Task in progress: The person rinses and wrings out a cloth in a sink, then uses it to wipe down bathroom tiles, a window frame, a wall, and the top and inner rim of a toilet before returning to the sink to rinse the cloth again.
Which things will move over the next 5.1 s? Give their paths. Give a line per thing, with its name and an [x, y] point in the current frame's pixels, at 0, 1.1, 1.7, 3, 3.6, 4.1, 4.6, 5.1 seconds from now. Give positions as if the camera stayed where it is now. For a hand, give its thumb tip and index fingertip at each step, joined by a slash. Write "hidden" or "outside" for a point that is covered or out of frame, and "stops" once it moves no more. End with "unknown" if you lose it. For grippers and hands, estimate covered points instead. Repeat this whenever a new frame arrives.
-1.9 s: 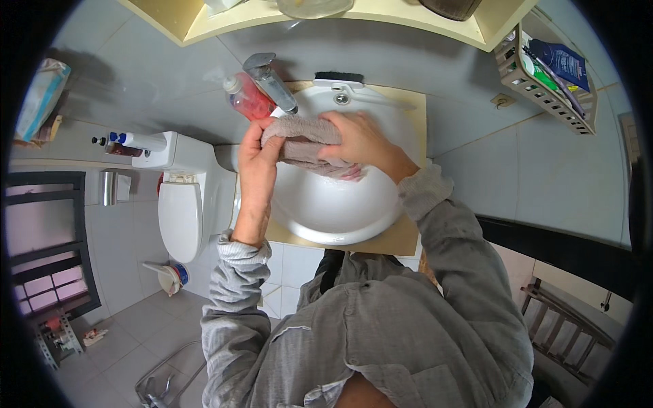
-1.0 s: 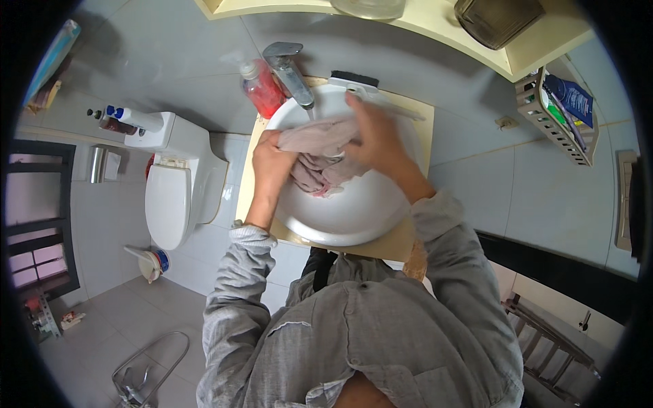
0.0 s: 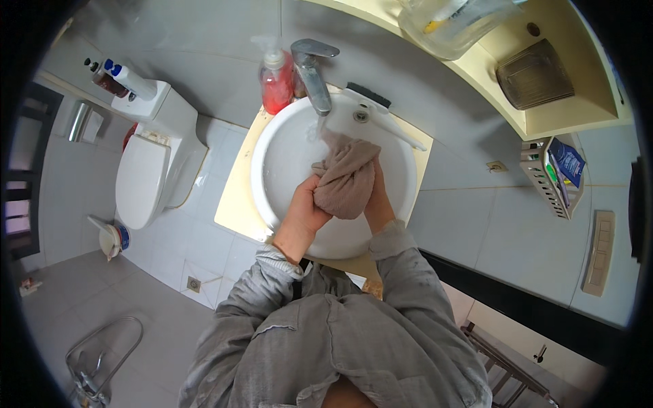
pink cloth: [346, 175] [311, 161] [333, 168] [317, 167] [137, 157] [133, 183] [139, 174] [74, 242]
chrome faucet handle: [314, 48] [314, 48] [314, 48] [314, 48] [314, 48] [323, 61] [279, 54] [279, 54]
left hand: [322, 174]/[335, 166] [300, 151]/[305, 150] [325, 192]/[336, 183] [286, 135]/[287, 127] [108, 163]/[123, 158] [109, 164]/[122, 167] [73, 183]/[84, 177] [42, 248]/[52, 248]
right hand: [372, 151]/[351, 144] [321, 143]/[324, 137] [323, 141]/[318, 153] [333, 162]/[330, 148] [152, 131]/[155, 117] [342, 77]/[356, 68] [167, 192]/[168, 181] [89, 226]/[91, 221]

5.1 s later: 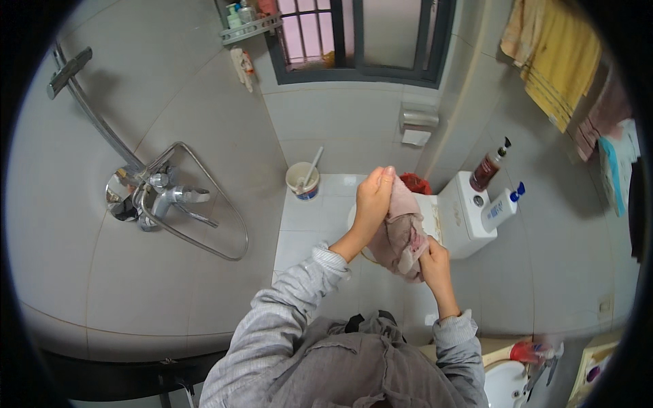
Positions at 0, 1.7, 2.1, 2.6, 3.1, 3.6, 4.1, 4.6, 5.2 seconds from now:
pink cloth: [401, 228] [278, 119] [247, 96] [177, 102] [158, 52] [190, 128] [193, 83] [227, 157] [248, 123]
left hand: [388, 170]/[387, 187] [265, 110]/[264, 119] [221, 95]/[220, 97] [158, 108]/[137, 119] [149, 5]/outside [188, 132]/[176, 137] [191, 74]/[178, 71] [234, 167]/[228, 164] [256, 127]/[257, 114]
right hand: [418, 246]/[416, 241] [301, 116]/[303, 113] [265, 78]/[259, 77] [168, 104]/[154, 88] [154, 9]/outside [192, 130]/[185, 115] [194, 84]/[199, 65] [242, 152]/[237, 143] [255, 120]/[259, 118]

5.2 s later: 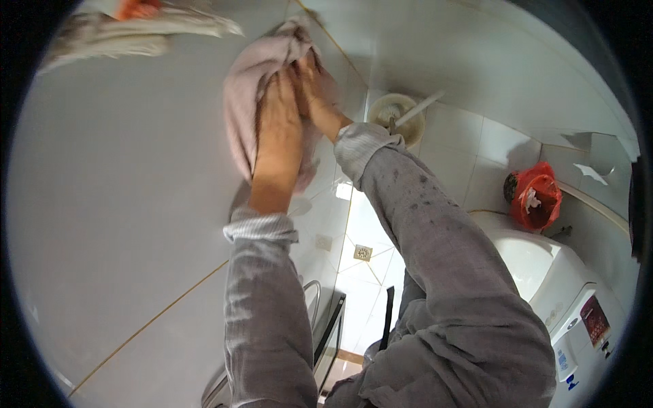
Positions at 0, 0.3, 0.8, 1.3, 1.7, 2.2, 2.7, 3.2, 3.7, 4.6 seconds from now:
pink cloth: [263, 94] [311, 175] [332, 158] [584, 83] [426, 27] hidden hidden hidden hidden hidden
left hand: [290, 108]/[283, 70] [323, 177]/[323, 171] [323, 172]/[327, 144] [583, 92]/[590, 83] [409, 25]/[421, 15] unknown
right hand: [282, 71]/[293, 48] [325, 158]/[317, 153] [350, 146]/[325, 141] [584, 96]/[590, 106] [419, 31]/[429, 31] unknown

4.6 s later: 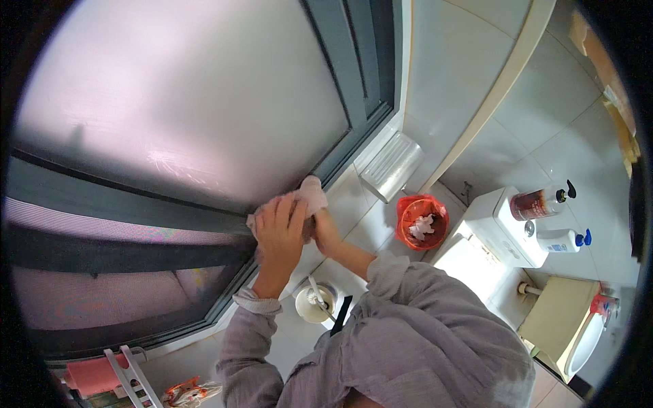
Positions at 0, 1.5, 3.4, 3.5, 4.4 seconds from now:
pink cloth: [301, 201] [404, 97] hidden outside outside
left hand: [298, 222]/[299, 203] [366, 107]/[364, 79] unknown
right hand: [308, 205]/[296, 207] [434, 77]/[435, 61] unknown

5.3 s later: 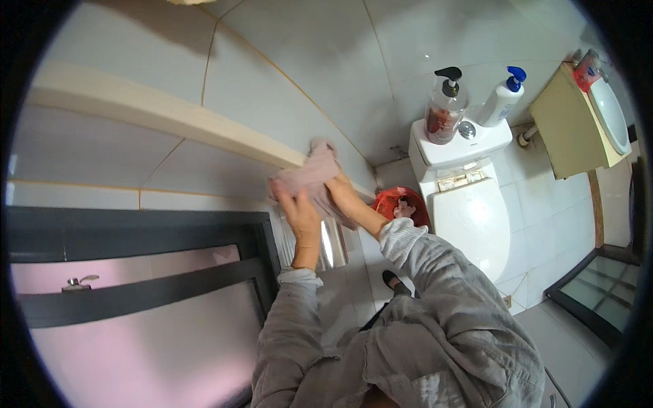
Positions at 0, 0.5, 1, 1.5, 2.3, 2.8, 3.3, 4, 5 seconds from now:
pink cloth: [315, 180] [183, 125] [322, 188] [217, 59] [341, 169] [275, 107] [315, 106] [296, 52] [90, 147]
left hand: [310, 192]/[293, 180] [181, 160]/[146, 169] [328, 196]/[302, 201] [210, 95]/[223, 62] [343, 178]/[342, 164] [277, 122]/[281, 99] [318, 132]/[310, 117] [320, 17]/[306, 9] [67, 144]/[40, 162]
right hand: [321, 179]/[315, 164] [203, 139]/[205, 81] [337, 193]/[333, 175] [218, 58]/[207, 36] [336, 180]/[333, 174] [258, 120]/[263, 97] [282, 115]/[282, 98] [315, 4]/outside unknown

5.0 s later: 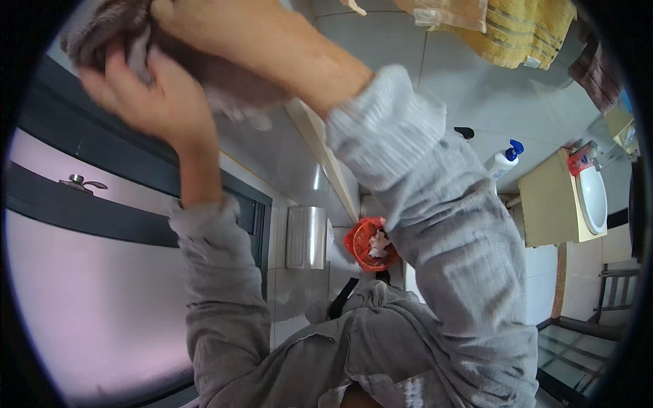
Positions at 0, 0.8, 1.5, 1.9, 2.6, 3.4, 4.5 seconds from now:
pink cloth: [189, 61] [364, 215] [473, 296] [514, 274] [567, 140] [480, 82] [557, 91]
left hand: [171, 44]/[129, 40] [355, 236]/[356, 227] [463, 296]/[463, 281] [505, 278]/[500, 265] [559, 149]/[549, 136] [471, 72]/[457, 60] [555, 92]/[542, 85]
right hand: outside [371, 232]/[373, 224] [485, 281]/[481, 280] [529, 269]/[525, 267] [578, 148]/[574, 142] [473, 76]/[466, 65] [561, 96]/[559, 89]

